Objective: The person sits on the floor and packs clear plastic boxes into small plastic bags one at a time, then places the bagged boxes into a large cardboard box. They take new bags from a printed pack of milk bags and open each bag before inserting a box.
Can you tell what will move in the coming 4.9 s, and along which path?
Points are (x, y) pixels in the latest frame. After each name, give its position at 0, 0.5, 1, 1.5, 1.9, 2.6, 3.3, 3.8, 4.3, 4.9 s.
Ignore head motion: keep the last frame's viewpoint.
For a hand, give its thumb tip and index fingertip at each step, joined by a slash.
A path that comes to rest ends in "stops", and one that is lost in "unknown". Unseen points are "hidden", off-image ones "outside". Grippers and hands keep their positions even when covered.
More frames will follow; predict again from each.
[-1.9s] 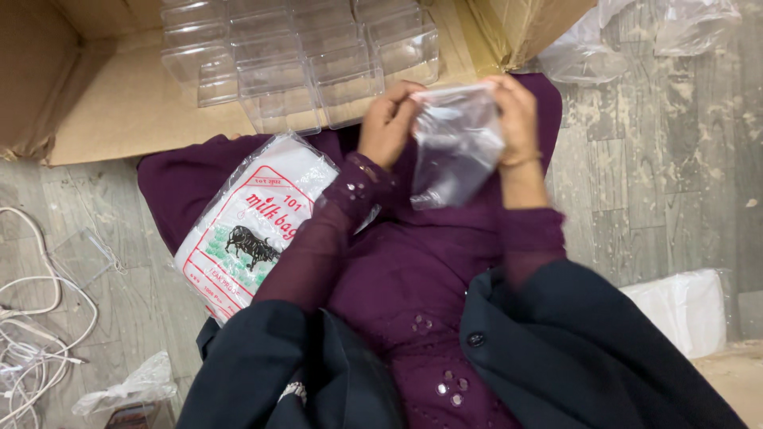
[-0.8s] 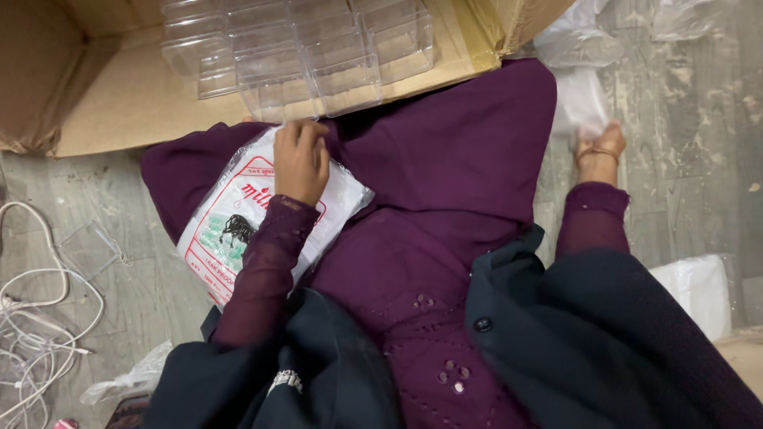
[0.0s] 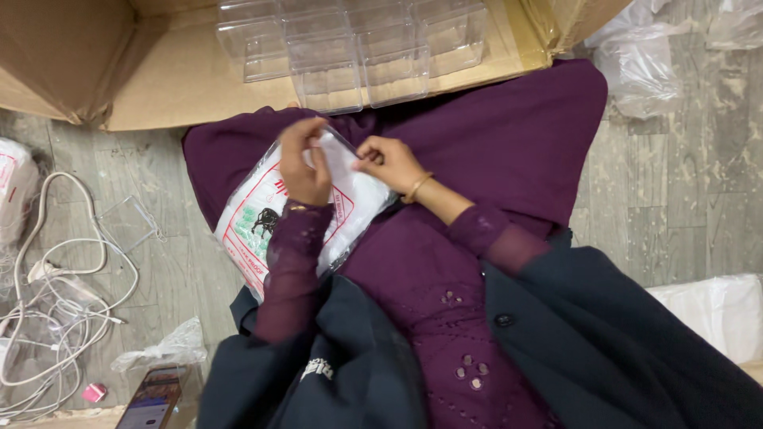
printed pack of milk bags: (292, 214) (309, 220) (315, 217) (314, 220) (300, 219) (307, 216) stops
small clear plastic bag: hidden hidden hidden hidden hidden (340, 157) (369, 146) (376, 142) (403, 114) (435, 141)
left hand: (306, 144)/(310, 125) (272, 191)/(250, 186) (286, 187)/(281, 179) (285, 201)/(282, 188) (260, 222)/(245, 210) (331, 136)/(331, 107) (375, 118)/(368, 103) (342, 91)/(344, 106) (369, 81)/(370, 55) (407, 82)/(402, 89)
right hand: (355, 167)/(362, 157) (387, 168)/(374, 163) (367, 181)/(360, 158) (360, 185)/(349, 174) (364, 163)/(363, 154) (374, 155)/(377, 150) (404, 116)/(403, 112) (449, 91)/(443, 113) (453, 73)/(433, 47) (468, 100)/(450, 98)

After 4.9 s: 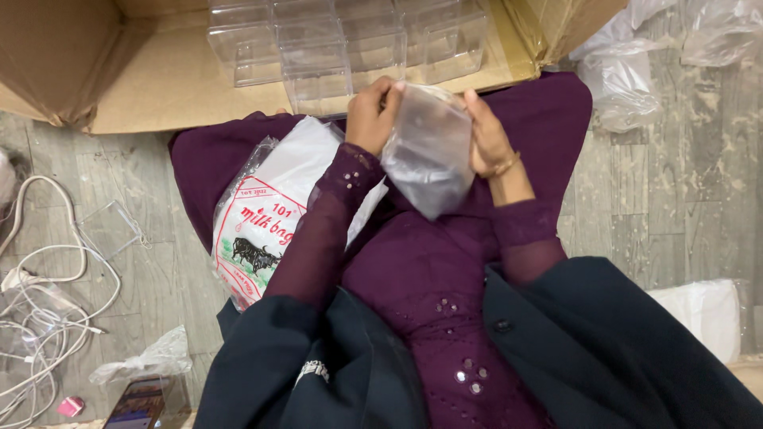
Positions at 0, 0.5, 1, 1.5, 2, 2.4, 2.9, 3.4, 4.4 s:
small clear plastic bag: (427, 149) (610, 117) (635, 60) (621, 68) (621, 68) (621, 68) (621, 68) (621, 68) hidden
small clear plastic bag: hidden hidden hidden (327, 153) (317, 139) (328, 122) (375, 132) (380, 173) (637, 80)
left hand: (398, 90)/(394, 97) (293, 112)/(289, 112) (306, 128)/(291, 118) (292, 117)/(299, 100) (298, 110)/(306, 120) (302, 81)/(294, 91) (344, 94)/(346, 93) (377, 87)/(370, 97) (318, 134)/(315, 122)
right hand: (459, 109)/(441, 106) (650, 137)/(634, 131) (652, 72)/(640, 75) (387, 125)/(384, 108) (365, 99)/(358, 102) (386, 57)/(379, 57) (415, 80)/(413, 74) (424, 123)/(402, 126) (470, 94)/(472, 86)

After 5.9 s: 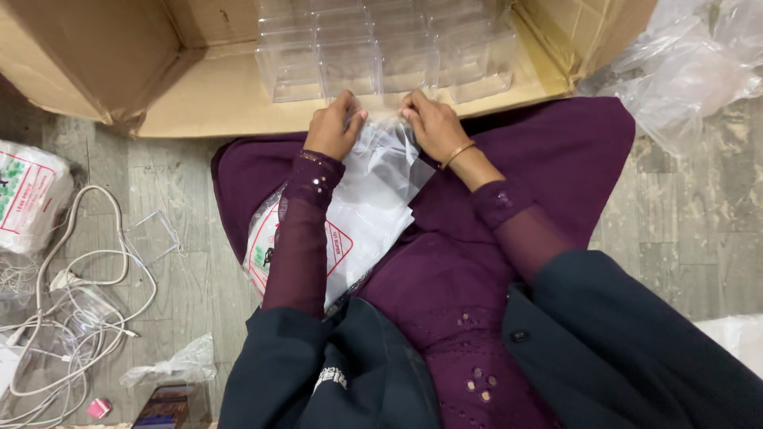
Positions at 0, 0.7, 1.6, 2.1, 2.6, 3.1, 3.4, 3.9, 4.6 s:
small clear plastic bag: (384, 161) (403, 156) (503, 172) (478, 164) (678, 91) (677, 81) stops
small clear plastic bag: hidden hidden hidden hidden (366, 171) (375, 163) (383, 155) (415, 131) (410, 133)
left hand: (364, 112)/(351, 108) (377, 105)/(376, 112) (446, 99)/(449, 98) (462, 102)/(459, 101) (349, 118)/(340, 105) (363, 115)/(368, 112) (368, 110)/(372, 120) (362, 84)/(357, 76) (376, 92)/(378, 79)
right hand: (405, 110)/(407, 105) (449, 110)/(445, 127) (523, 96)/(518, 89) (519, 121)/(479, 125) (751, 96)/(731, 76) (401, 146)/(400, 132) (420, 120)/(413, 123) (437, 64)/(426, 55) (451, 87)/(437, 61)

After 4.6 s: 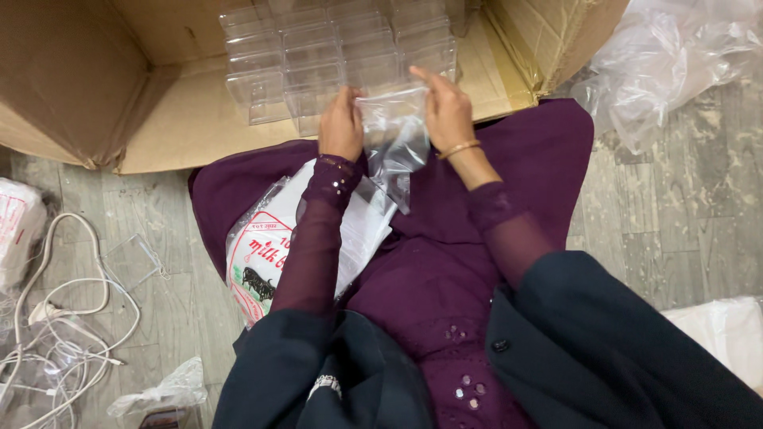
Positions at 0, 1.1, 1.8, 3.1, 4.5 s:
small clear plastic bag: (393, 141) (423, 193) (624, 94) (640, 53) (640, 53)
small clear plastic bag: hidden hidden hidden (341, 184) (328, 170)
left hand: (357, 101)/(359, 88) (428, 104)/(422, 113) (279, 142)/(284, 135) (316, 143)/(315, 141) (285, 119)/(297, 129)
right hand: (431, 92)/(415, 67) (445, 148)/(417, 153) (646, 127)/(629, 124) (356, 154)/(352, 139) (340, 117)/(341, 131)

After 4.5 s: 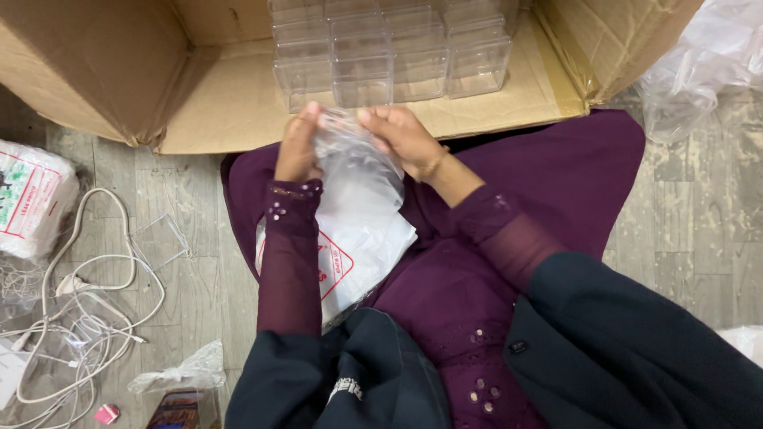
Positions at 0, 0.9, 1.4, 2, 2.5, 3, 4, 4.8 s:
small clear plastic bag: (354, 164) (442, 161) (445, 174) (719, 69) (726, 57) stops
small clear plastic bag: hidden hidden hidden (419, 193) (420, 181) (456, 196) (481, 150) (488, 172)
left hand: (313, 110)/(324, 121) (413, 105)/(422, 103) (443, 97)/(443, 101) (444, 121)/(449, 120) (424, 99)/(433, 99) (410, 104)/(414, 119) (430, 94)/(424, 100) (436, 130)/(440, 128)
right hand: (370, 112)/(369, 126) (483, 100)/(478, 94) (484, 126)/(452, 133) outside (436, 149)/(436, 134) (498, 104)/(485, 129) (532, 75)/(525, 84) (508, 133)/(508, 128)

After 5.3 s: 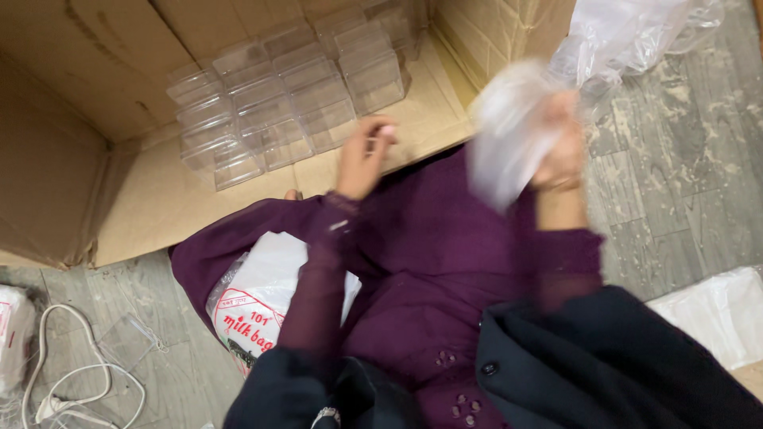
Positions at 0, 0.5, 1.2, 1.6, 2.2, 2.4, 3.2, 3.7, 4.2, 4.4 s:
small clear plastic bag: (515, 129) (606, 29) stops
small clear plastic bag: hidden hidden hidden (316, 233) (311, 224) (313, 224) (373, 161) (375, 167) (416, 199) (418, 205)
left hand: (385, 130)/(390, 126) (282, 212)/(277, 199) (278, 210)/(271, 202) (288, 209)/(283, 202) (290, 191)/(277, 193) (291, 186)/(294, 190) (307, 124)/(312, 129) (328, 114)/(327, 101) (370, 159)/(378, 155) (370, 165)/(373, 161)
right hand: (568, 100)/(531, 86) outside (334, 247)/(340, 234) (336, 216)/(337, 213) (338, 187)/(334, 183) (338, 177)/(334, 174) (393, 93)/(388, 94) (399, 107)/(374, 80) (439, 139)/(433, 137) (434, 149)/(430, 145)

